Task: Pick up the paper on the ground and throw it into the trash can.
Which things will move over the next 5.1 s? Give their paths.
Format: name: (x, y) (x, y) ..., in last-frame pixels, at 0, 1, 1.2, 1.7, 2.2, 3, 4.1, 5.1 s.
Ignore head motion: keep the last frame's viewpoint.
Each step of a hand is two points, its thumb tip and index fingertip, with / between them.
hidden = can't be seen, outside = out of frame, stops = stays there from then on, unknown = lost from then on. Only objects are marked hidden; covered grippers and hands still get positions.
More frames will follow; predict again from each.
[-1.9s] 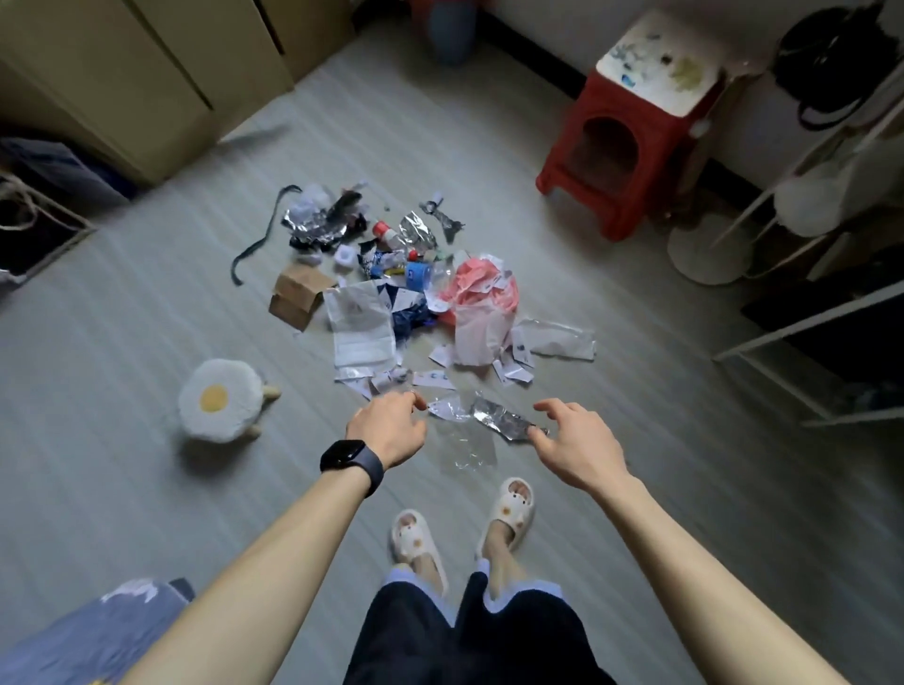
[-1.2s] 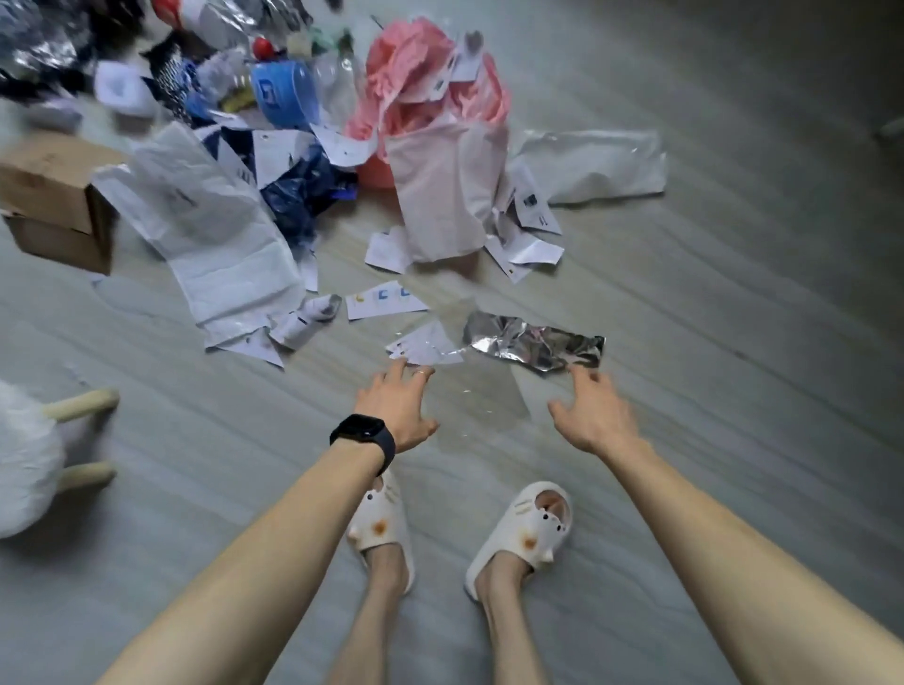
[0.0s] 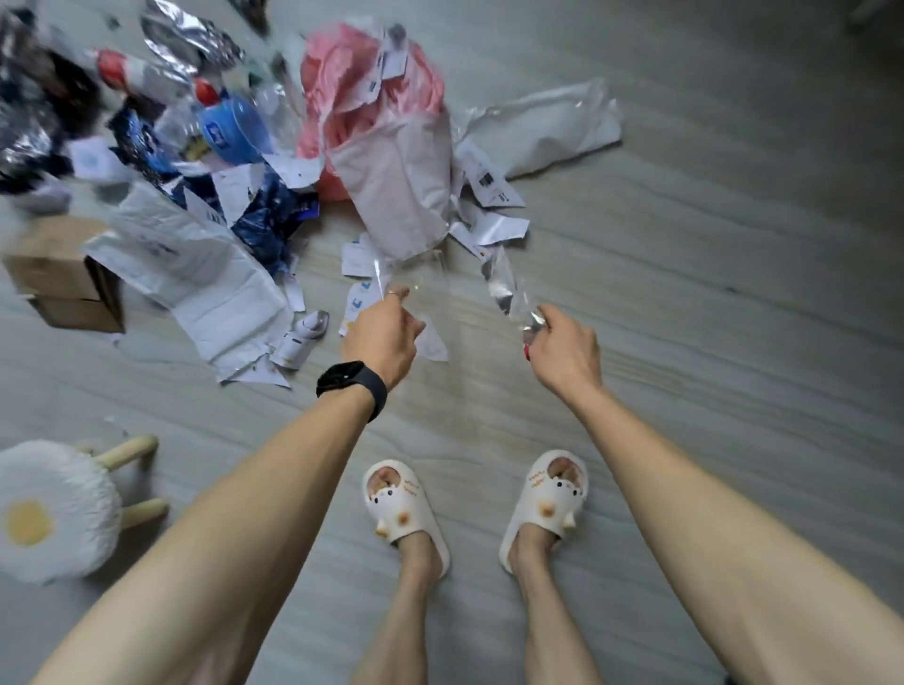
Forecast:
clear plastic bag: (417, 304) hidden hidden hidden hidden hidden outside hidden
black and silver foil wrapper: (511, 294) hidden hidden hidden hidden hidden outside hidden

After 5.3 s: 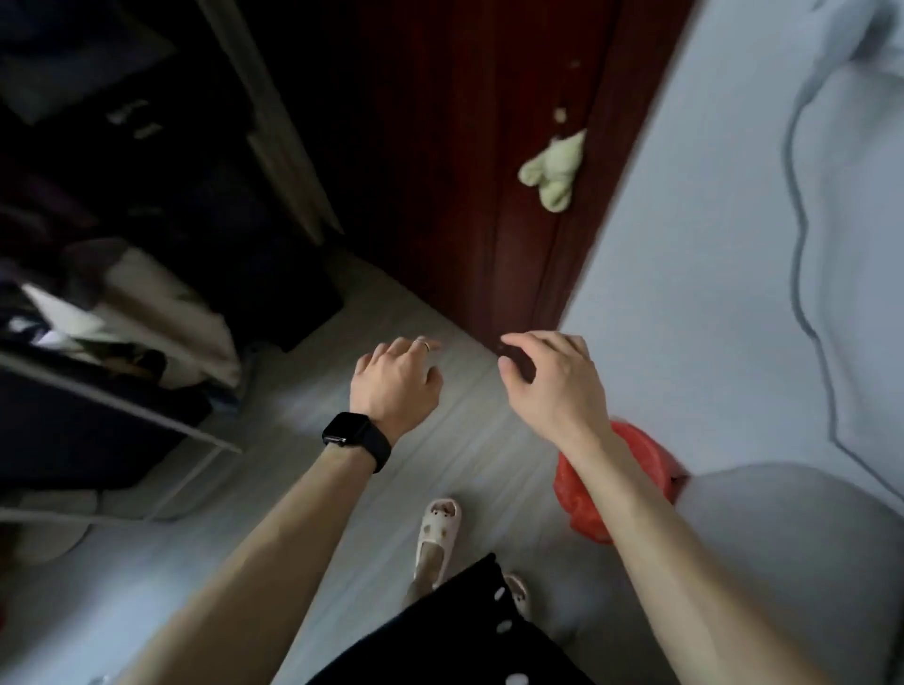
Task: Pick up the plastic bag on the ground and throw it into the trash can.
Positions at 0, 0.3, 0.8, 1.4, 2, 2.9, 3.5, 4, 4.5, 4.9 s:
pale pink plastic bag: hidden outside outside outside outside outside outside outside outside (82, 684)
glossy white plastic bag: hidden outside outside outside outside outside outside outside outside (304, 684)
left hand: (431, 367)/(436, 342) (159, 570)/(153, 523) outside outside outside outside outside outside outside outside/(48, 649)
right hand: (507, 360)/(507, 342) (288, 484)/(284, 454) outside outside outside outside outside outside outside outside

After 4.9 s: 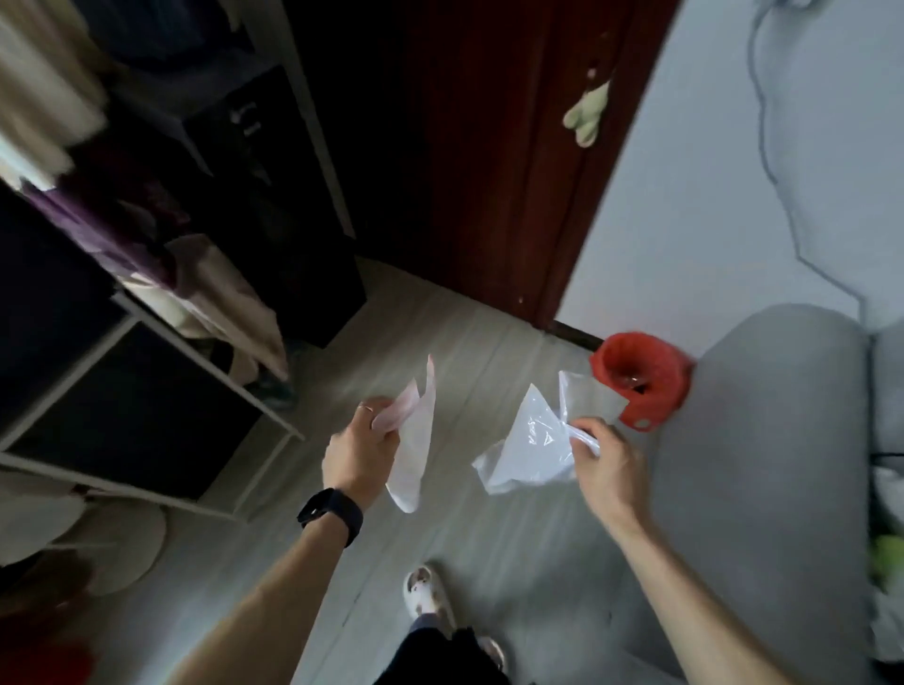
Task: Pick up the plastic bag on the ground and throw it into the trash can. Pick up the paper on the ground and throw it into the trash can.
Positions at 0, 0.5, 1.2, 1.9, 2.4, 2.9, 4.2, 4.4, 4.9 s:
pale pink plastic bag: (412, 435) (561, 304) (647, 314) (635, 370) (620, 372) (615, 374) hidden hidden hidden
glossy white plastic bag: (534, 445) (666, 350) (690, 328) (661, 359) (648, 368) (643, 371) hidden hidden hidden
left hand: (390, 428)/(392, 406) (552, 285)/(556, 273) (649, 302)/(641, 297) (633, 359)/(643, 344) (629, 378)/(632, 360) (621, 384)/(634, 371) (563, 254)/(544, 242) (508, 322)/(476, 309) outside
right hand: (577, 447)/(573, 428) (707, 355)/(699, 341) (719, 339)/(712, 331) (646, 380)/(648, 369) (635, 385)/(636, 382) (625, 389)/(635, 371) (614, 241)/(602, 237) (562, 267)/(544, 261) (407, 620)/(359, 612)

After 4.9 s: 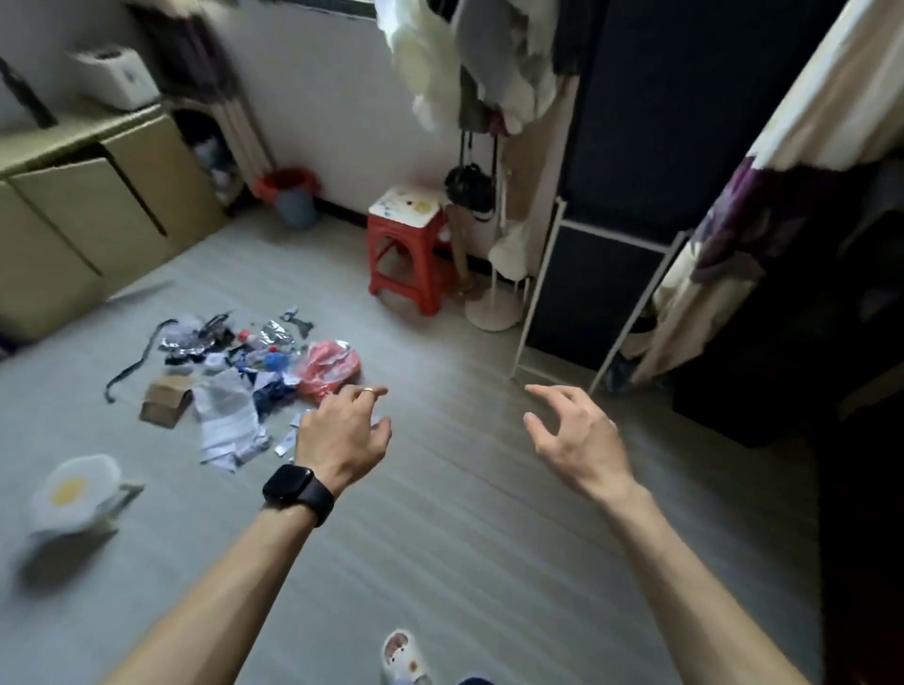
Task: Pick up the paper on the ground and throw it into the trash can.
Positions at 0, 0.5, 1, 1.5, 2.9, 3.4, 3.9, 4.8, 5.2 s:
bunch of white paper pieces: (307, 418) (307, 418) (307, 418) (307, 418) (317, 427) (317, 431) (320, 428) (315, 359) (314, 278)
bunch of printed paper scraps: (363, 412) (363, 412) (363, 412) (363, 412) (346, 421) (343, 430) (343, 432) (334, 371) (338, 301)
left hand: (390, 417)/(385, 387) (206, 379)/(207, 361) (204, 334)/(205, 323) (268, 395)/(267, 376) (305, 439)/(314, 429) (307, 438)/(318, 433) (309, 436)/(317, 434) (300, 371)/(313, 363) (290, 291)/(307, 279)
right hand: (527, 416)/(527, 387) (329, 353)/(332, 331) (279, 309)/(289, 290) (312, 377)/(326, 359) (346, 424)/(342, 421) (346, 427)/(341, 426) (347, 432)/(343, 428) (338, 372)/(332, 367) (345, 305)/(337, 299)

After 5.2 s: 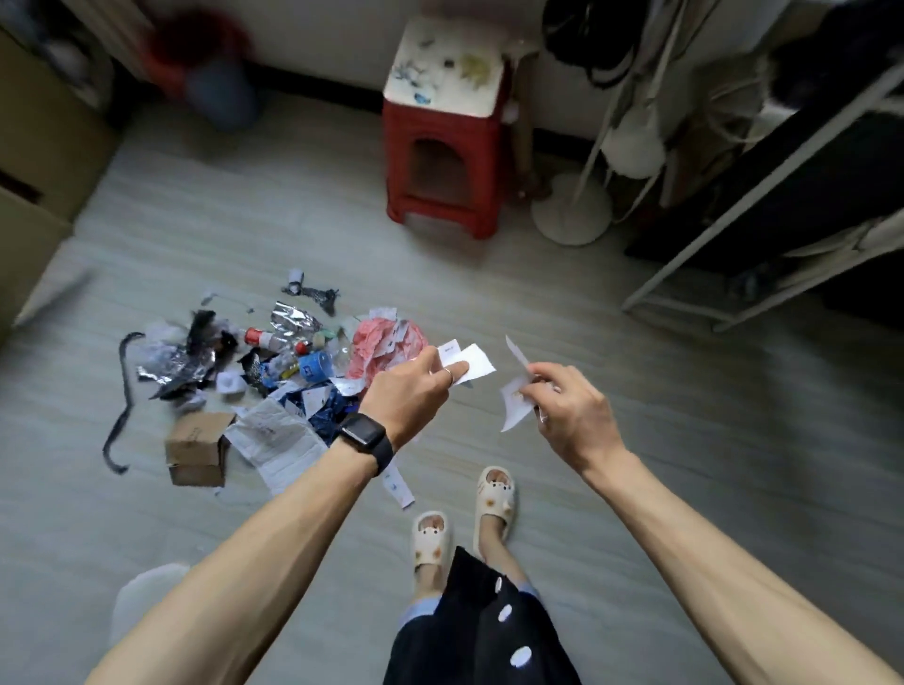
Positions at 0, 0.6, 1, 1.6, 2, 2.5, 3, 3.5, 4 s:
bunch of white paper pieces: (465, 360) (866, 593) outside outside outside outside hidden hidden hidden
bunch of printed paper scraps: (518, 388) outside outside outside outside outside outside hidden hidden
left hand: (429, 399)/(457, 370) (806, 591)/(877, 614) outside outside outside outside outside outside outside
right hand: (544, 401)/(532, 399) outside outside outside outside outside outside outside outside

